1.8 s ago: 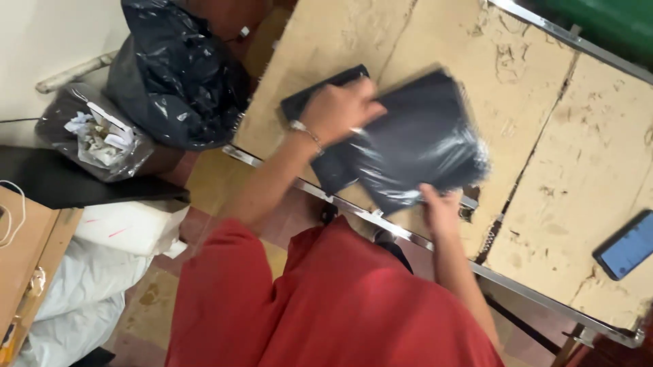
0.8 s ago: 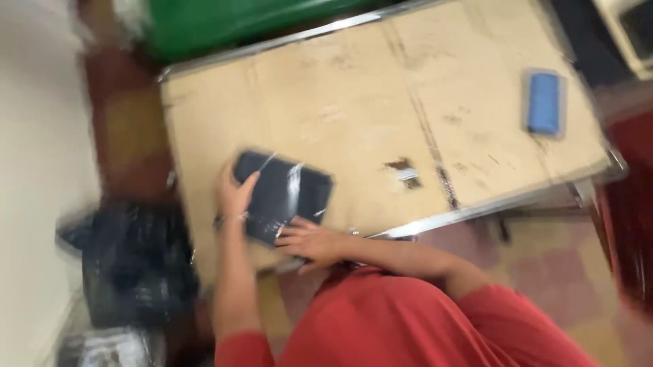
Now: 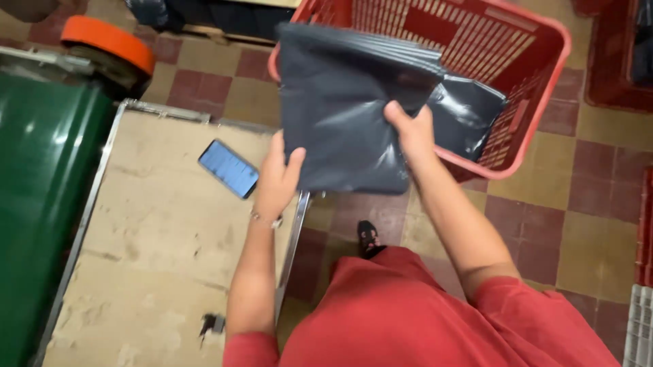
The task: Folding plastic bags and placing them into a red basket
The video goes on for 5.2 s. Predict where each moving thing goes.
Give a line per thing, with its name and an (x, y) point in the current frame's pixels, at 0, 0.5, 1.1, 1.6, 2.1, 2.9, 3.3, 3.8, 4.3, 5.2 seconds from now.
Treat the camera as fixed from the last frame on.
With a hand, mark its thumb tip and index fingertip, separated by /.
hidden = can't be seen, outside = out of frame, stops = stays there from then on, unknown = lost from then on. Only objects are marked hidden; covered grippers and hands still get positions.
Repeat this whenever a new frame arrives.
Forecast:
folded black plastic bags: (352, 110) (389, 86) (378, 73) (378, 73) (378, 73) (378, 73) (378, 73) (378, 73) (378, 73) hidden
folded black plastic bags: (357, 106) (389, 84) hidden hidden hidden hidden hidden hidden hidden hidden
black plastic bag sheets: hidden hidden hidden hidden hidden (5, 339) outside outside outside outside
left hand: (301, 146)/(291, 126) (295, 193)/(298, 188) (283, 259)/(284, 251) (237, 351)/(240, 344) (127, 360)/(131, 358) outside/(43, 346) outside outside outside outside
right hand: (385, 104)/(396, 97) (391, 88)/(399, 95) (275, 174)/(257, 158) (246, 183)/(235, 182) (246, 160)/(232, 161) (232, 163)/(222, 163) (249, 175)/(237, 178) (248, 183)/(235, 184) (248, 186)/(235, 186) (165, 332)/(158, 326)

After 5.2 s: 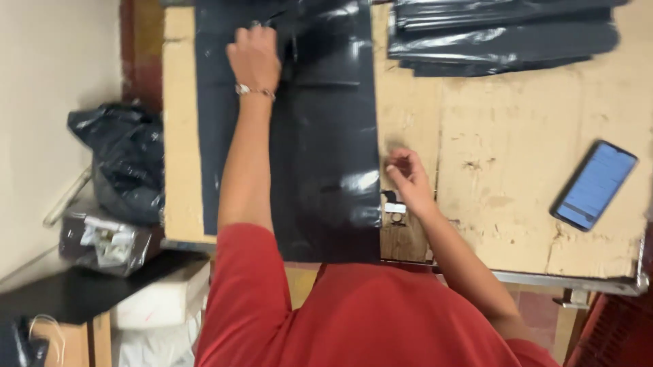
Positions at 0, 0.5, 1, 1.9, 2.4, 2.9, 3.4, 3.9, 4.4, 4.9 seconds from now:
black plastic bag sheets: (296, 127) (300, 140) (291, 130) (275, 121) (275, 145) (267, 154) (217, 243) (237, 153) (282, 96) (275, 93)
left hand: (266, 43)/(270, 40) (274, 196)/(273, 198) (221, 189)/(199, 185) (213, 200)/(202, 187) (213, 203)/(206, 184) (195, 218)/(206, 201) (147, 267)/(154, 252) (86, 110)/(115, 124) (214, 81)/(181, 64) (264, 92)/(269, 86)
right hand: (389, 167)/(391, 154) (377, 131)/(393, 127) (358, 143)/(371, 145) (336, 158)/(354, 161) (338, 163)/(356, 161) (326, 141)/(353, 107) (327, 336)/(337, 298) (375, 125)/(377, 142) (338, 46)/(359, 32) (319, 24)/(330, 9)

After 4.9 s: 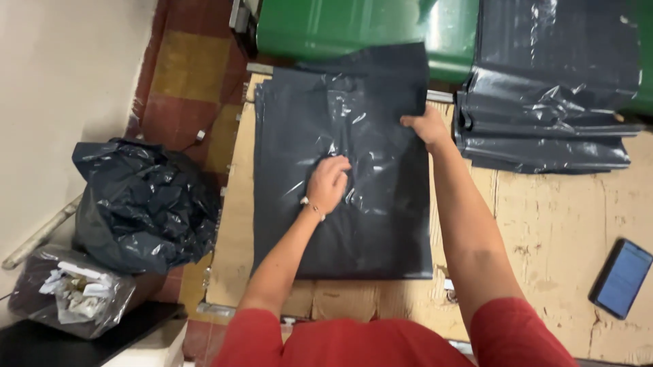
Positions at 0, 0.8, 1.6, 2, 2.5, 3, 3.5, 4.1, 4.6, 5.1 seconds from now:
black plastic bag sheets: (345, 171) (339, 233) (343, 240) (346, 250) (342, 241) (346, 256) (368, 263) (317, 240) stops
black plastic bag sheets: (551, 90) (551, 90) (551, 90) (551, 90) (551, 90) (551, 90) (551, 90) (551, 90) (502, 112) (520, 185)
left hand: (343, 172)/(349, 167) (242, 239)/(233, 217) (277, 300)/(273, 281) (295, 307)/(293, 308) (271, 282)/(268, 283) (302, 329)/(293, 328) (324, 253)/(316, 243) (452, 163)/(436, 142) (439, 164)/(433, 161) (436, 199)/(428, 219)
right hand: (398, 121)/(405, 110) (432, 258)/(418, 236) (408, 298)/(411, 283) (317, 321)/(317, 294) (345, 277)/(337, 262) (318, 321)/(310, 298) (383, 299)/(371, 295) (600, 173)/(625, 175) (622, 201)/(629, 176) outside

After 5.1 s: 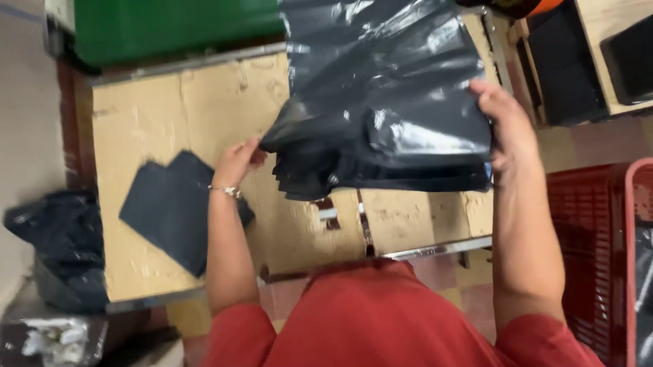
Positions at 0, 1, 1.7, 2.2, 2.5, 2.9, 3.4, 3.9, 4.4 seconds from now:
black plastic bag sheets: (380, 102) (357, 158) (361, 151) (357, 127) (356, 120) (371, 154) (361, 165) (355, 122) (362, 116)
left hand: (256, 135)/(265, 157) (343, 241)/(348, 217) (357, 241)/(356, 238) (361, 265)/(356, 228) (328, 234)/(329, 213) (292, 285)/(301, 270) (251, 164)/(248, 144) (286, 118)/(279, 124) (378, 127)/(372, 104)
right hand: (480, 100)/(473, 84) (427, 207)/(425, 194) (426, 183)/(433, 179) (408, 189)/(419, 175) (429, 156)/(451, 128) (475, 219)/(464, 203) (511, 160)/(511, 159) (418, 62)/(425, 61) (413, 60)/(435, 43)

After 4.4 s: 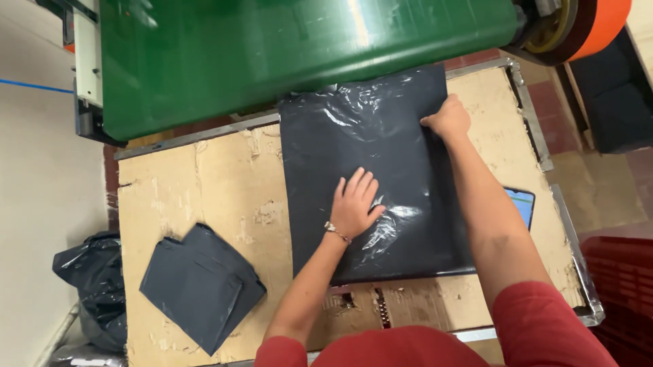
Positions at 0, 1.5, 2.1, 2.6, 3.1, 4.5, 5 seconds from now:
black plastic bag sheets: (372, 175) (381, 236) (413, 269) (429, 270) (396, 252) (198, 294) (198, 296)
left hand: (385, 205)/(377, 181) (331, 297)/(327, 297) (362, 253)/(356, 257) (395, 244)/(386, 237) (287, 285)/(275, 265) (160, 271)/(156, 263) (175, 276)/(148, 263)
right hand: (423, 123)/(447, 105) (361, 305)/(352, 273) (438, 308)/(426, 307) (462, 321)/(464, 320) (432, 267)/(439, 248) (213, 316)/(217, 310) (218, 350)/(207, 332)

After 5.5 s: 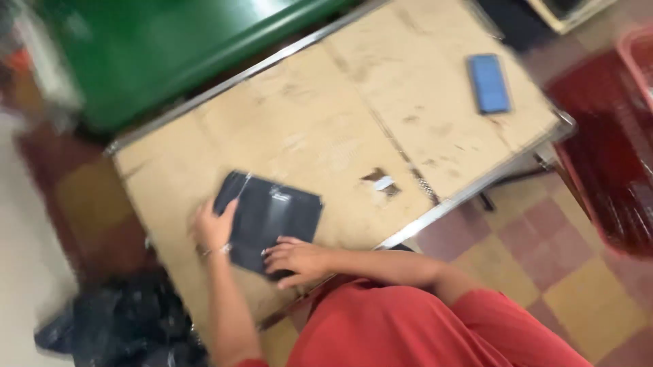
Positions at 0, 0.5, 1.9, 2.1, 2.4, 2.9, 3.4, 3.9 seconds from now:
black plastic bag sheets: (267, 226) (427, 185) (652, 146) outside outside outside outside outside
black plastic bag sheets: (269, 222) (442, 177) (648, 140) outside outside outside outside outside
left hand: (236, 201)/(214, 198) (459, 164)/(410, 113) (540, 145)/(535, 144) (545, 137)/(539, 137) (636, 105)/(631, 107) (619, 136)/(603, 127) (617, 104)/(600, 103) (648, 122)/(650, 118)
right hand: (278, 290)/(267, 272) (452, 184)/(446, 183) outside unknown

